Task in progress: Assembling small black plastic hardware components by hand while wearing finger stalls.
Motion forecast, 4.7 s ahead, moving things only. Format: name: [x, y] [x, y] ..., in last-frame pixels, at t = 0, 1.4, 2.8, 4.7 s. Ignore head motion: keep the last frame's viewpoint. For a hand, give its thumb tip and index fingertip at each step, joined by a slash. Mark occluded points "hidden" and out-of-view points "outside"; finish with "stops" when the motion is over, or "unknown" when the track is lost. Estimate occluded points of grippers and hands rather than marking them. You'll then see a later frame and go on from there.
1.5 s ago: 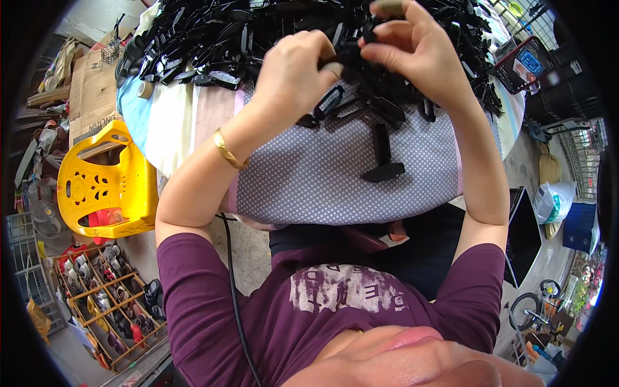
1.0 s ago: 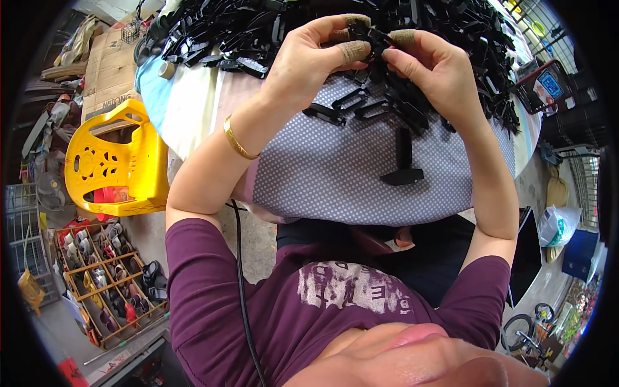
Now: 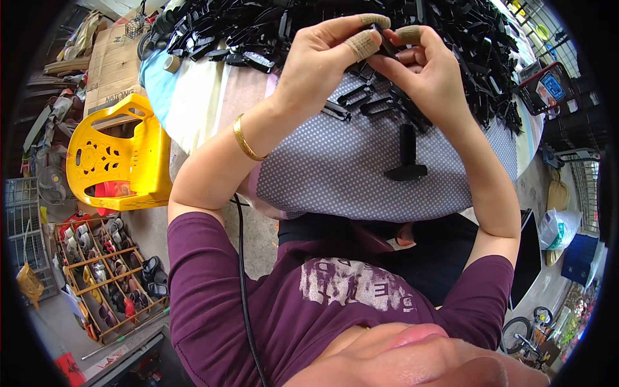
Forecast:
black plastic clip: [384, 42] [379, 144] stops
black plastic clip: hidden [382, 44] [377, 91] [375, 173]
left hand: [375, 39]/[385, 23] [369, 36]/[380, 31] [374, 113]/[382, 94] [364, 60]/[365, 33]
right hand: [375, 58]/[382, 43] [413, 43]/[405, 29] [365, 103]/[354, 86] [380, 71]/[381, 46]

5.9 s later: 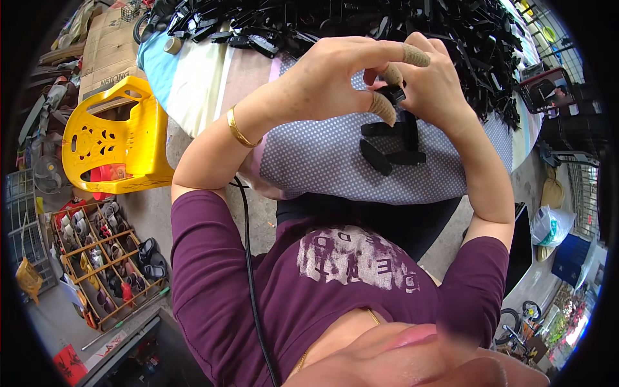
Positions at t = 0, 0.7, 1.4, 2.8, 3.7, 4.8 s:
black plastic clip: [387, 93] [371, 101] stops
black plastic clip: hidden [420, 44] [382, 42] [349, 133] stops
black plastic clip: hidden hidden hidden [412, 94] [407, 63] [388, 36]
left hand: [388, 116]/[421, 57] [339, 60]/[362, 48] [369, 47]/[374, 24] [324, 98]/[338, 80] [294, 40]/[303, 21] [386, 40]/[391, 18]
right hand: [385, 88]/[382, 70] [413, 42]/[414, 25] [393, 49]/[383, 38] [409, 106]/[410, 86] [394, 63]/[385, 37] [389, 52]/[394, 28]

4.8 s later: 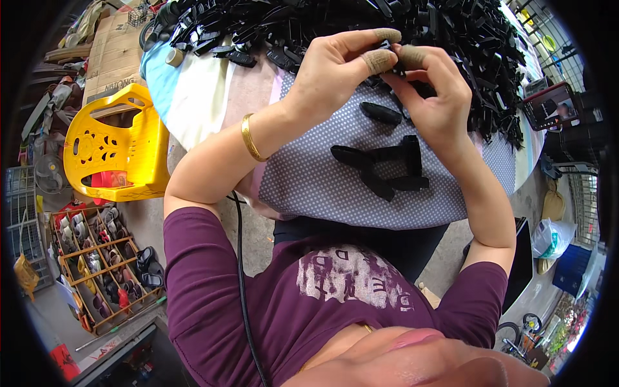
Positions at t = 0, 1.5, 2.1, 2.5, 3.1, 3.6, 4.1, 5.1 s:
black plastic clip: [392, 56] [361, 146] stops
black plastic clip: hidden hidden [377, 79] [382, 68] [381, 49] [389, 56] [394, 51] [321, 129]
left hand: [390, 60]/[395, 36] [309, 65]/[318, 50] [319, 70]/[338, 60] [314, 71]/[338, 60] [377, 64]/[383, 37] [378, 60]/[383, 34] [380, 45]/[390, 29] [327, 82]/[336, 63]
right hand: [392, 72]/[398, 46] [392, 98]/[389, 74] [382, 88]/[380, 69] [386, 79]/[385, 59] [407, 55]/[394, 43] [402, 59]/[388, 48] [389, 68]/[397, 42] [377, 79]/[359, 62]

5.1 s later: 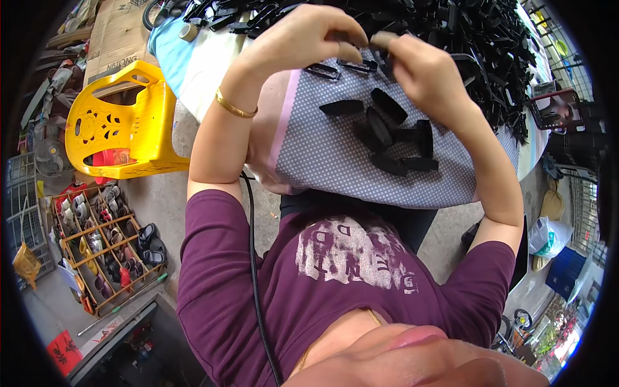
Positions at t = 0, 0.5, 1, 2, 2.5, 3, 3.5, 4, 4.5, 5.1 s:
black plastic clip: hidden [380, 34] [394, 32] [393, 44] [398, 119] [340, 134] stops
black plastic clip: hidden hidden hidden hidden hidden [374, 61] [387, 41] [401, 40] [389, 40] [385, 40]
left hand: [348, 62]/[358, 46] [364, 38]/[373, 16] [384, 44]/[390, 19] [386, 45]/[397, 25] [378, 124]/[407, 107] [291, 41]/[307, 30] [374, 40]/[374, 27] [373, 73]/[373, 51] [377, 38]/[382, 18] [378, 35]/[384, 16]
right hand: [395, 65]/[380, 47] [401, 40]/[395, 18] [401, 48]/[400, 21] [386, 61]/[388, 38] [367, 83]/[361, 62] [383, 66]/[375, 48] [397, 45]/[387, 34] [412, 40]/[398, 29] [400, 46]/[392, 32] [398, 47]/[393, 34]

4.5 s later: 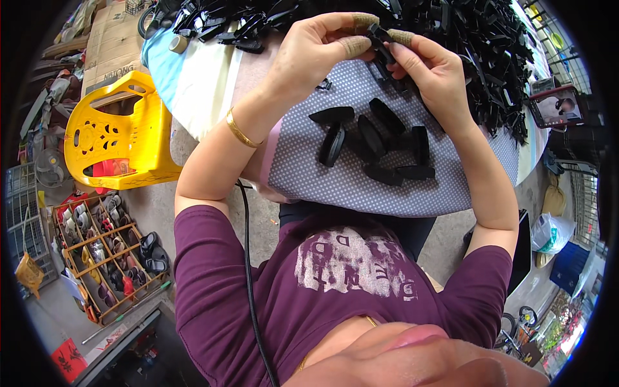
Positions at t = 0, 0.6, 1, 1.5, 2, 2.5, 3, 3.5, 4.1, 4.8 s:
black plastic clip: [381, 45] [377, 44] [386, 55] [380, 52] [365, 34] [388, 92] [408, 143] [403, 148] stops
black plastic clip: hidden hidden hidden hidden hidden hidden [246, 46] [250, 44] [387, 19] [382, 46]
left hand: [367, 44]/[373, 21] [368, 40]/[374, 19] [374, 53]/[387, 34] [386, 66]/[389, 32] [365, 36]/[375, 16] [406, 109]/[405, 99] [412, 169]/[417, 129] [246, 49]/[253, 34] [384, 31]/[392, 21] [368, 44]/[380, 27]
right hand: [393, 51]/[383, 36] [390, 51]/[385, 37] [376, 71]/[380, 55] [370, 71]/[367, 56] [366, 77]/[373, 41] [356, 124]/[356, 46] [419, 49]/[400, 29] [368, 82]/[375, 71] [411, 39]/[399, 19] [402, 46]/[393, 30]

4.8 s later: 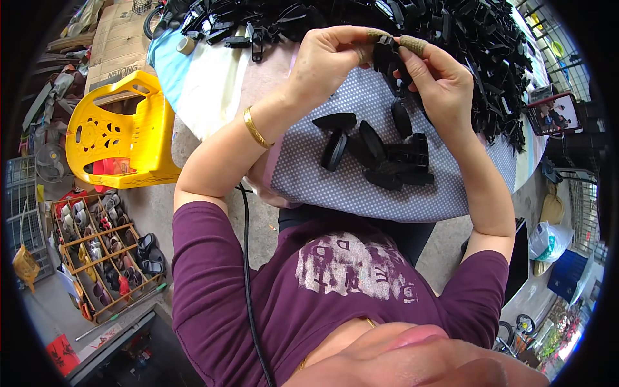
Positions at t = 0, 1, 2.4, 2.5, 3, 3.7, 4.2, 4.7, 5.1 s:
black plastic clip: [385, 54] [374, 114] stops
left hand: [371, 52]/[383, 36] [379, 59]/[379, 11] [383, 66]/[400, 97] [390, 75]/[400, 108] [392, 120]/[408, 136] [407, 103]/[391, 24] [421, 134]/[394, 29] [331, 11]/[347, 6] [355, 19]/outside
right hand: [404, 55]/[396, 39] [380, 83]/[388, 64] [409, 71]/[395, 56] [412, 82]/[401, 68] [415, 103]/[416, 99] [403, 52]/[402, 34] [402, 52]/[402, 44] [429, 43]/[429, 28] [408, 81]/[390, 68]

